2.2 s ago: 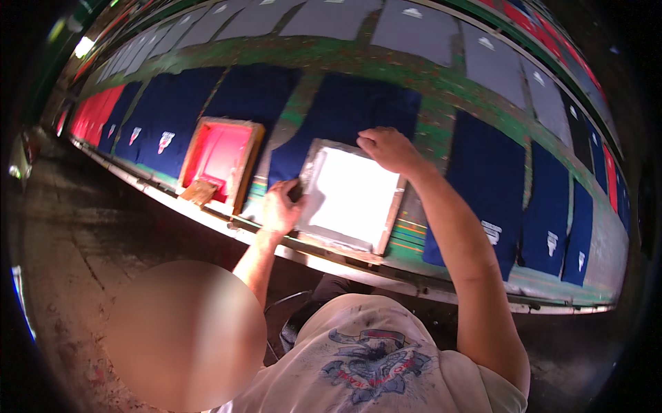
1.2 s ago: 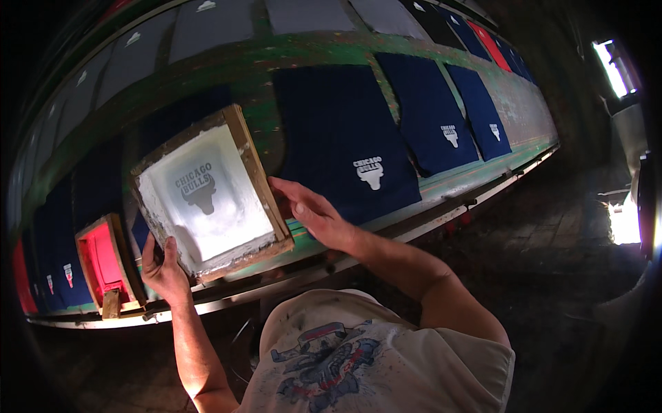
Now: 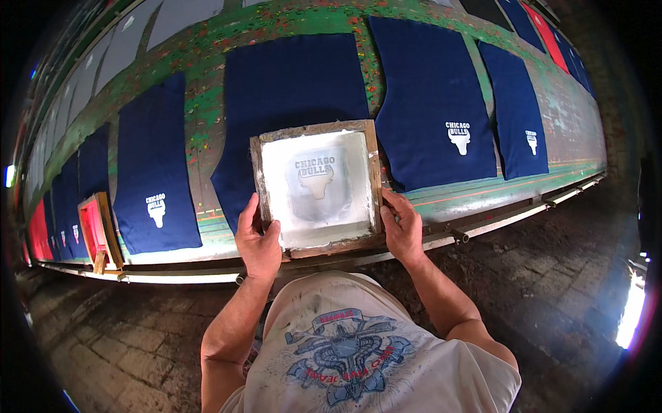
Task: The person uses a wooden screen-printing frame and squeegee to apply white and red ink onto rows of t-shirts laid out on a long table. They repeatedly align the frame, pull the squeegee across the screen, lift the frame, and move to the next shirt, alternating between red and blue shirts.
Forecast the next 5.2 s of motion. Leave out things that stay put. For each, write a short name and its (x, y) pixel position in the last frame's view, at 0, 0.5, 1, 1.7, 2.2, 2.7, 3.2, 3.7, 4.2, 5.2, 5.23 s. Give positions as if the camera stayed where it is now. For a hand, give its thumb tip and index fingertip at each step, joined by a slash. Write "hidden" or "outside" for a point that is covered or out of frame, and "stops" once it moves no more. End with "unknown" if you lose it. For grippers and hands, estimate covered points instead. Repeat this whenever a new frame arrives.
navy fabric panel with Bulls logo: (432, 101) (432, 101) (432, 101) (432, 101) (432, 101) (432, 101) (432, 101) (432, 101) (432, 101) (416, 99) (414, 99)
navy fabric panel with Bulls logo: (293, 103) (293, 103) (293, 103) (293, 109) (294, 107) (292, 108) (293, 108) (292, 106) (294, 90) stops
left hand: (276, 222)/(256, 195) (276, 224)/(258, 196) (277, 229)/(257, 202) (276, 229)/(258, 202) (275, 229)/(257, 203) (275, 229)/(256, 202) (276, 229)/(258, 203) (276, 227)/(257, 201) (271, 220)/(252, 195) (391, 247)/(403, 228) (403, 243)/(415, 224)
right hand: (383, 210)/(381, 192) (398, 181)/(396, 166) (313, 55)/(312, 45) (298, 54)/(295, 40) (297, 52)/(299, 38) (286, 56)/(287, 41) (285, 53)/(289, 40) (287, 50)/(289, 33) (411, 76)/(409, 58) (485, 176)/(490, 176) (484, 172)/(489, 172)

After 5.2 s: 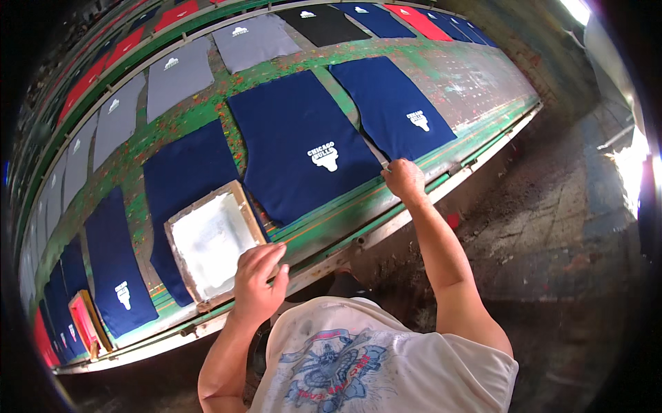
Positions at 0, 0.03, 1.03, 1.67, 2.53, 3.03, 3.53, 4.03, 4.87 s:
navy fabric panel with Bulls logo: (302, 142) (302, 144) (290, 130) (296, 127) (307, 117) (306, 148) (309, 146) (304, 144) (295, 142)
left hand: (281, 269)/(279, 249) (293, 264)/(292, 242) (313, 201)/(307, 194) (277, 197)/(279, 185) (246, 188)/(258, 168) (285, 230)/(286, 226) (297, 235)/(295, 226) (342, 173)/(320, 146) (211, 243)/(204, 238)
right hand: (382, 175)/(389, 172) (381, 172)/(389, 170) (343, 117)/(339, 105) (359, 134)/(359, 140) (376, 120)/(373, 124) (373, 180)/(369, 178) (377, 182)/(375, 179) (394, 183)/(391, 179) (330, 172)/(320, 156)

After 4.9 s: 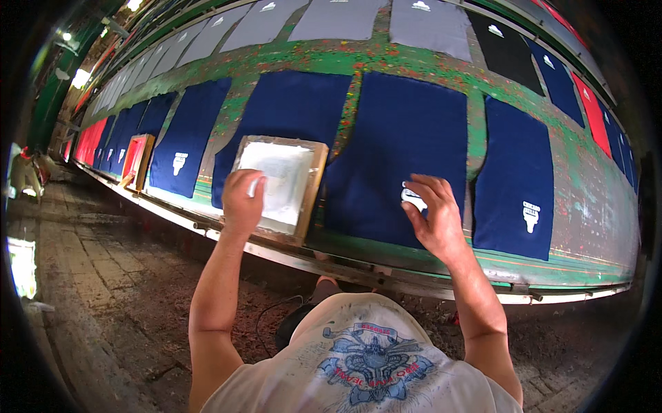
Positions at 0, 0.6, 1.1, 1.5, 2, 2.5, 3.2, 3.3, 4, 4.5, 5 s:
wooden screen frame with white ink: (276, 188) (282, 190) (275, 185) (312, 162) (411, 210) (414, 214) (557, 216) (573, 234) (572, 272) stops
left hand: (266, 182)/(263, 174) (246, 194)/(241, 173) (237, 196)/(228, 177) (263, 182)/(256, 163) (363, 224)/(363, 203) (364, 225)/(364, 209) (410, 222)/(419, 206) (379, 224)/(383, 218) (317, 221)/(306, 222) (337, 209)/(333, 209) (338, 198)/(335, 199)
right hand: (407, 205)/(409, 184) (278, 126)/(300, 129) (297, 79)/(307, 98) (380, 208)/(371, 186) (449, 251)/(457, 236) (445, 257)/(459, 240) (562, 278)/(557, 264) (575, 281)/(572, 273) (563, 304)/(573, 305) (445, 238)/(454, 243) (453, 219)/(455, 203)

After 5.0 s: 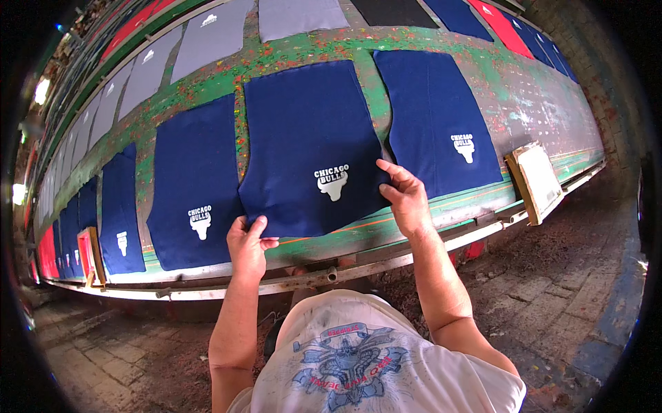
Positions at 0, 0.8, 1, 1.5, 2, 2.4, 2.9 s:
wooden screen frame with white ink: (535, 182) (535, 182) (535, 182) (535, 182) (535, 182) (538, 179) (521, 131)
left hand: (261, 215)/(260, 217) (254, 230)/(252, 220) (263, 234)/(259, 224) (264, 240)/(250, 225) (260, 246)/(237, 220) (247, 238)/(230, 215) (287, 223)/(273, 200)
right hand: (380, 186)/(376, 170) (387, 205)/(381, 190) (387, 212)/(383, 196) (393, 214)/(392, 198) (540, 224)/(535, 228) (541, 214)/(533, 212) (535, 202)/(530, 186)

